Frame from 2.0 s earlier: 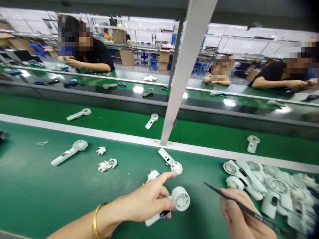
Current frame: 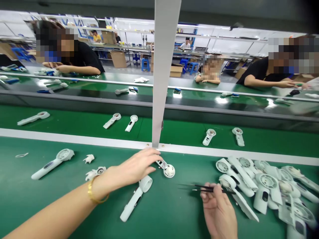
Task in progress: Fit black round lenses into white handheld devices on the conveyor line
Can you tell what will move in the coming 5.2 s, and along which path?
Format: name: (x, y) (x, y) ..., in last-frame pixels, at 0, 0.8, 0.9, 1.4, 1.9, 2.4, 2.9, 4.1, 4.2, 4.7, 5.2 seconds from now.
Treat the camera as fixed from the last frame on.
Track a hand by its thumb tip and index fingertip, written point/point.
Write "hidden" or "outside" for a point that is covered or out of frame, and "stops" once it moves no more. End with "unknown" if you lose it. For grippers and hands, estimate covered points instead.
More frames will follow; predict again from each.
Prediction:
black tweezers: (209, 189) (228, 208) (224, 209) (217, 208) (211, 204) (211, 202) (210, 204) (203, 200) (203, 193) (204, 181) (213, 190)
white handheld fan housing: (164, 166) (175, 191) stops
left hand: (153, 166)/(161, 159) (183, 196)/(182, 178) (181, 199)/(182, 178) (177, 196)/(182, 181) (178, 196)/(183, 181) (179, 195)/(183, 181) (180, 196)/(183, 181) stops
right hand: (217, 185)/(213, 186) (219, 204)/(219, 201) (213, 205)/(213, 201) (206, 204)/(204, 199) (200, 203)/(199, 197) (200, 200)/(199, 195) (200, 201)/(199, 196) (195, 197)/(191, 191) (195, 192)/(190, 189) (200, 179)/(198, 180) (206, 187)/(203, 186)

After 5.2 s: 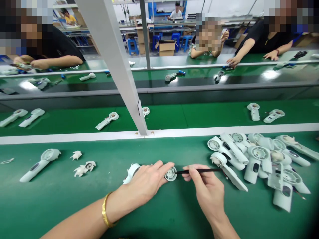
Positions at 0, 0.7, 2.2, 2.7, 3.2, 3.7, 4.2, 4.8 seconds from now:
black tweezers: (198, 171) (190, 170) hidden (138, 164) (130, 161) (144, 151) (164, 159) (189, 170)
white handheld fan housing: (164, 177) (162, 181) hidden hidden hidden (63, 146) (103, 108) (54, 116)
white handheld fan housing: (130, 175) (130, 175) (130, 175) (130, 175) (130, 175) (130, 175) (130, 175) (131, 181)
small white fan blade: hidden hidden (136, 158) (133, 155) (136, 151) (139, 147) (124, 150) (126, 150)
left hand: (167, 179)/(173, 165) (166, 178)/(175, 168) (125, 167)/(135, 164) (125, 163)/(127, 160) (107, 162)/(116, 170) (99, 129)/(104, 134) (113, 109)/(107, 101) (131, 185)/(139, 165)
right hand: (191, 168)/(189, 168) (184, 172)/(180, 171) unknown

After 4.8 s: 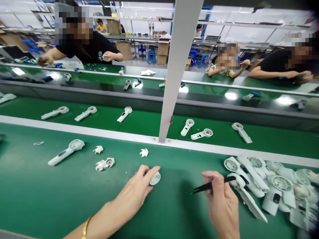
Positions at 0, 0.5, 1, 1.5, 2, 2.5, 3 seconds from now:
black tweezers: (214, 185) (206, 191) (198, 188) (194, 191) (198, 177) (204, 172) (218, 189)
white handheld fan housing: (149, 184) (166, 182) (167, 181) (169, 181) (170, 182) (172, 182) (170, 179)
left hand: (149, 188)/(160, 170) (170, 184)/(175, 169) (170, 185)/(176, 170) (173, 184)/(177, 172) (172, 184)/(178, 173) (172, 185)/(178, 173) (173, 183)/(177, 169)
right hand: (215, 177)/(203, 176) (202, 189)/(197, 187) (193, 188)/(189, 185) (190, 190)/(185, 187) (192, 175)/(187, 176) (203, 168)/(199, 172) (220, 185)/(213, 185)

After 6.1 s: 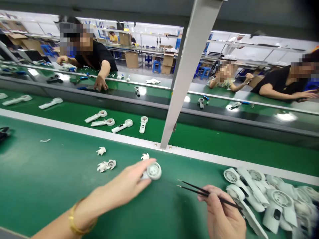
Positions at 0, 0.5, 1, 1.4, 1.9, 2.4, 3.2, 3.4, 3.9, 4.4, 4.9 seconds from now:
black tweezers: (209, 195) (211, 197) (199, 195) (196, 196) (196, 188) (206, 185) (188, 190) (186, 190) (191, 190) (161, 170) (178, 181)
white handheld fan housing: (146, 175) (167, 186) (169, 185) (170, 185) (172, 186) (171, 189) (177, 197) (175, 199) (143, 159) (141, 117) (135, 118)
white handheld fan housing: (244, 206) (244, 206) (244, 206) (244, 206) (244, 206) (244, 206) (244, 206) (244, 206) (244, 206) (244, 206) (242, 200)
small white fan blade: hidden hidden hidden hidden hidden hidden (176, 179) (175, 178) (178, 178) (151, 164) (143, 161)
left hand: (147, 176)/(153, 159) (171, 193)/(176, 177) (172, 193)/(176, 178) (173, 192)/(177, 179) (174, 192)/(178, 179) (172, 192)/(176, 179) (176, 174)/(178, 186) (176, 174)/(178, 184) (146, 143)/(147, 150) (145, 114)/(139, 109) (153, 171)/(155, 163)
right hand: (214, 195)/(211, 193) (212, 196)/(209, 192) (197, 195)/(192, 193) (192, 196)/(187, 192) (193, 186)/(187, 184) (208, 181)/(203, 181) (179, 188)/(182, 174) (178, 187)/(177, 173) (177, 186)/(179, 176) (162, 173)/(164, 160) (249, 212)/(248, 211)

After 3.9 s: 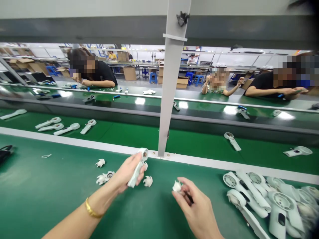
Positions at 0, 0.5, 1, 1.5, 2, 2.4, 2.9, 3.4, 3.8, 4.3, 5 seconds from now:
black tweezers: (189, 197) (160, 179) (177, 189) (196, 202) (234, 208) (237, 195) (226, 167) (237, 106) (261, 56) (246, 57) (250, 56)
white handheld fan housing: (138, 167) (138, 128) (132, 129) stops
white handheld fan housing: (245, 212) (245, 212) (245, 207) (189, 191) (170, 204) (171, 200) hidden hidden hidden hidden hidden
small white fan blade: (177, 187) (151, 174) (142, 171) (133, 168) stops
left hand: (144, 152)/(145, 159) (143, 125)/(137, 120) (153, 180)/(155, 172) (184, 190)/(179, 170) (186, 207)/(185, 190) (176, 201)/(180, 194) (197, 167)/(202, 160) (265, 73)/(260, 94) (297, 0)/(287, 34) (265, 10)/(263, 40) (266, 11)/(269, 36)
right hand: (175, 194)/(177, 184) (161, 181)/(162, 168) (254, 220)/(253, 219) (196, 200)/(194, 203) (243, 207)/(218, 192) (249, 201)/(240, 193) (232, 177)/(233, 170) (241, 108)/(232, 107) (264, 62)/(245, 75) (253, 55)/(235, 73) (263, 44)/(238, 70)

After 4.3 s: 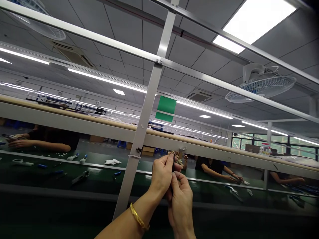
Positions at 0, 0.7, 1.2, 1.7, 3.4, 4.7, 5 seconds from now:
black tweezers: (173, 169) (174, 170) (173, 167) (170, 166) outside outside outside
left hand: (173, 153)/(179, 161) (174, 153)/(179, 161) (173, 156)/(175, 161) (171, 154)/(171, 161) outside outside outside
right hand: (173, 172)/(172, 175) (174, 170)/(172, 175) (176, 176)/(175, 178) (171, 174)/(171, 171) outside outside outside

